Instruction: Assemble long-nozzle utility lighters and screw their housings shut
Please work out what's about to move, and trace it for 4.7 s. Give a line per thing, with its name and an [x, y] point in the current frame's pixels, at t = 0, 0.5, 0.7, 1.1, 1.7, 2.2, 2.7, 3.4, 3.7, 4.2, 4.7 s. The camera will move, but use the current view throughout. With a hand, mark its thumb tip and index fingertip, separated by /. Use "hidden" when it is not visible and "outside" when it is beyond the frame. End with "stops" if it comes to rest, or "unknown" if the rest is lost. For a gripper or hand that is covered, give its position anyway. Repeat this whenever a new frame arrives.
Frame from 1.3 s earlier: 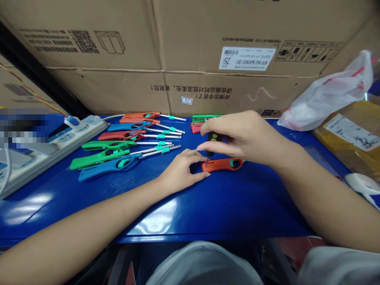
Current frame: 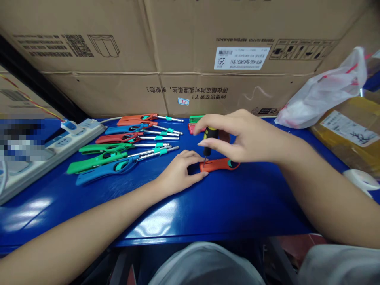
right hand: [202, 143]/[197, 136] [194, 143]/[209, 135] [204, 137]/[199, 142] [207, 135]/[195, 128] [195, 148]/[204, 141] [201, 137]/[210, 141] [198, 137]/[198, 133] [200, 132]/[207, 132] [211, 144]/[198, 142] [209, 144]/[197, 136] [214, 151]/[200, 147]

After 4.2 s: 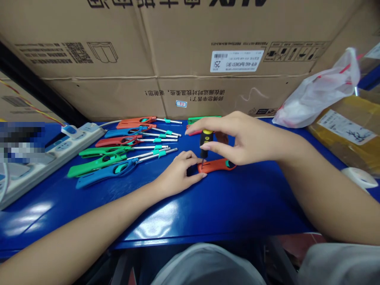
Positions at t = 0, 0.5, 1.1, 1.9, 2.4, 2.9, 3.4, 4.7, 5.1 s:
black and yellow screwdriver: hidden hidden hidden [237, 95] [254, 111] [255, 128] [263, 126] [268, 132] [268, 132]
orange utility lighter: [218, 165] [218, 166] [217, 165] [214, 164] [208, 164] [207, 163] [205, 160] [179, 123] [193, 123]
metal nozzle tube with wires: hidden hidden hidden [239, 125] [239, 125] [239, 125] [239, 125] [248, 124] [246, 122]
left hand: [206, 175]/[207, 163] [205, 174]/[206, 164] [205, 175]/[206, 164] [197, 174]/[199, 165] [193, 171]/[197, 163] [198, 167]/[198, 161] [201, 166]/[199, 157] [178, 126]/[171, 130] [194, 127]/[189, 124]
right hand: [205, 146]/[194, 138] [211, 152]/[197, 149] [206, 153]/[193, 148] [233, 87]/[241, 100] [249, 119]/[255, 117] [242, 135]/[240, 132] [253, 130]/[245, 130] [210, 137]/[212, 126] [211, 139]/[210, 132]

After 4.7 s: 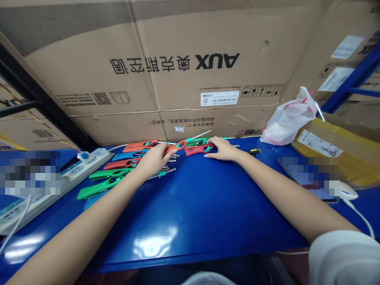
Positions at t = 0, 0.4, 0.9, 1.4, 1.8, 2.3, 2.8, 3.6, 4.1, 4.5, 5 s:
orange utility lighter: [177, 146] [190, 145] [201, 147] [197, 149] stops
red lighter housing half: [199, 150] [199, 155] [203, 157] [203, 158] [208, 173] [201, 173] [205, 191] stops
metal nozzle tube with wires: [233, 146] [231, 145] [228, 148] [228, 151] [236, 171] [230, 172] [227, 172] [237, 170] stops
small clear gas tank: hidden hidden hidden hidden hidden hidden [194, 176] [196, 177] [198, 180] [197, 181] [198, 183]
teal plastic trigger: [208, 149] [209, 154] [210, 155] [208, 157] [212, 173] [210, 176] [211, 174] [208, 179] [209, 174] [210, 170] [211, 173]
left hand: [177, 149]/[171, 152] [191, 149]/[187, 146] [198, 147]/[197, 146] [195, 164]/[197, 157] [197, 181]/[200, 172] [189, 173]/[196, 170] [194, 181]/[198, 172] [193, 179]/[198, 174] [197, 181]/[200, 179] [194, 180]/[197, 179] [195, 184]/[199, 181]
right hand: [205, 156]/[207, 147] [206, 159]/[206, 152] [227, 150]/[222, 148] [225, 151]/[222, 150] [235, 173]/[232, 172] [218, 177]/[217, 173] [221, 175]/[213, 173] [209, 178]/[211, 179] [209, 178]/[212, 181] [212, 179]/[213, 181] [214, 174]/[213, 171]

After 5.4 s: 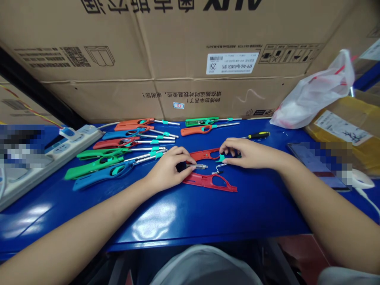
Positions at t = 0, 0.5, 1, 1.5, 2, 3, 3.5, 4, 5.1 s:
red lighter housing half: [210, 182] [210, 183] [210, 183] [208, 172] [206, 174] [208, 172] [209, 175] [209, 177] [203, 171]
metal nozzle tube with wires: [236, 154] [236, 156] [235, 163] [234, 157] [236, 159] [253, 174] [259, 176] [245, 159] [211, 164]
small clear gas tank: [198, 166] [198, 172] [196, 172] [195, 166] [196, 168] [196, 164] [196, 162] [195, 159] [196, 159]
teal plastic trigger: [221, 158] [224, 164] [224, 164] [225, 158] [222, 157] [223, 158] [226, 167] [229, 166] [229, 166]
left hand: [195, 166]/[198, 165] [193, 165]/[197, 165] [197, 170]/[200, 163] [198, 173]/[203, 165] [200, 180]/[204, 169] [200, 179]/[204, 169] [199, 172]/[203, 167] [201, 182]/[202, 174] [206, 175]/[207, 162]
right hand: [224, 162]/[223, 156] [226, 159]/[229, 163] [223, 150]/[219, 151] [230, 160]/[228, 161] [229, 152]/[228, 152] [221, 158]/[221, 158] [229, 165]/[226, 169] [240, 165]/[241, 164] [219, 167]/[212, 164]

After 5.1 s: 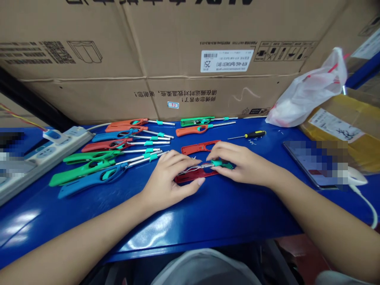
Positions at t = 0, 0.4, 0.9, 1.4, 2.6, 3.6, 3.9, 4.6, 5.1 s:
red lighter housing half: [198, 174] [201, 172] [203, 171] [201, 172] [203, 171] stops
metal nozzle tube with wires: [207, 165] [207, 168] [213, 164] [219, 169] [236, 165] [226, 169] stops
teal plastic trigger: [226, 166] [226, 166] [226, 166] [226, 166] [226, 166] [215, 154] [219, 154] [220, 155] [214, 161]
left hand: [202, 177]/[203, 164] [200, 174]/[200, 171] [200, 172]/[200, 171] [201, 180]/[202, 165] [197, 179]/[201, 166] [197, 179]/[204, 179] [196, 173]/[205, 172] [198, 173]/[200, 170] [199, 173]/[199, 169]
right hand: [216, 168]/[208, 166] [220, 169]/[215, 167] [230, 165]/[223, 162] [220, 169]/[219, 171] [235, 167]/[229, 167] [208, 161]/[212, 154] [209, 161]/[211, 154] [211, 162]/[211, 161] [211, 162]/[208, 156]

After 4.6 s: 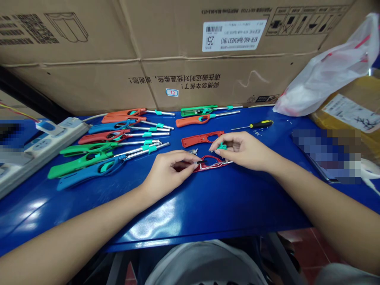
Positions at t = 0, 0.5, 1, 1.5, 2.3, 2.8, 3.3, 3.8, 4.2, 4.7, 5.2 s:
teal plastic trigger: [222, 147] [216, 153] [217, 151] [225, 161] hidden hidden [221, 153] stops
right hand: [213, 154]/[213, 153] [213, 155]/[210, 148] [215, 147]/[210, 149] [219, 148]/[218, 157] [220, 169]/[220, 167] [230, 172]/[222, 178] [237, 163]/[235, 165] [231, 160]/[232, 164] [233, 160]/[235, 164] [233, 159]/[232, 164] [237, 159]/[236, 165]

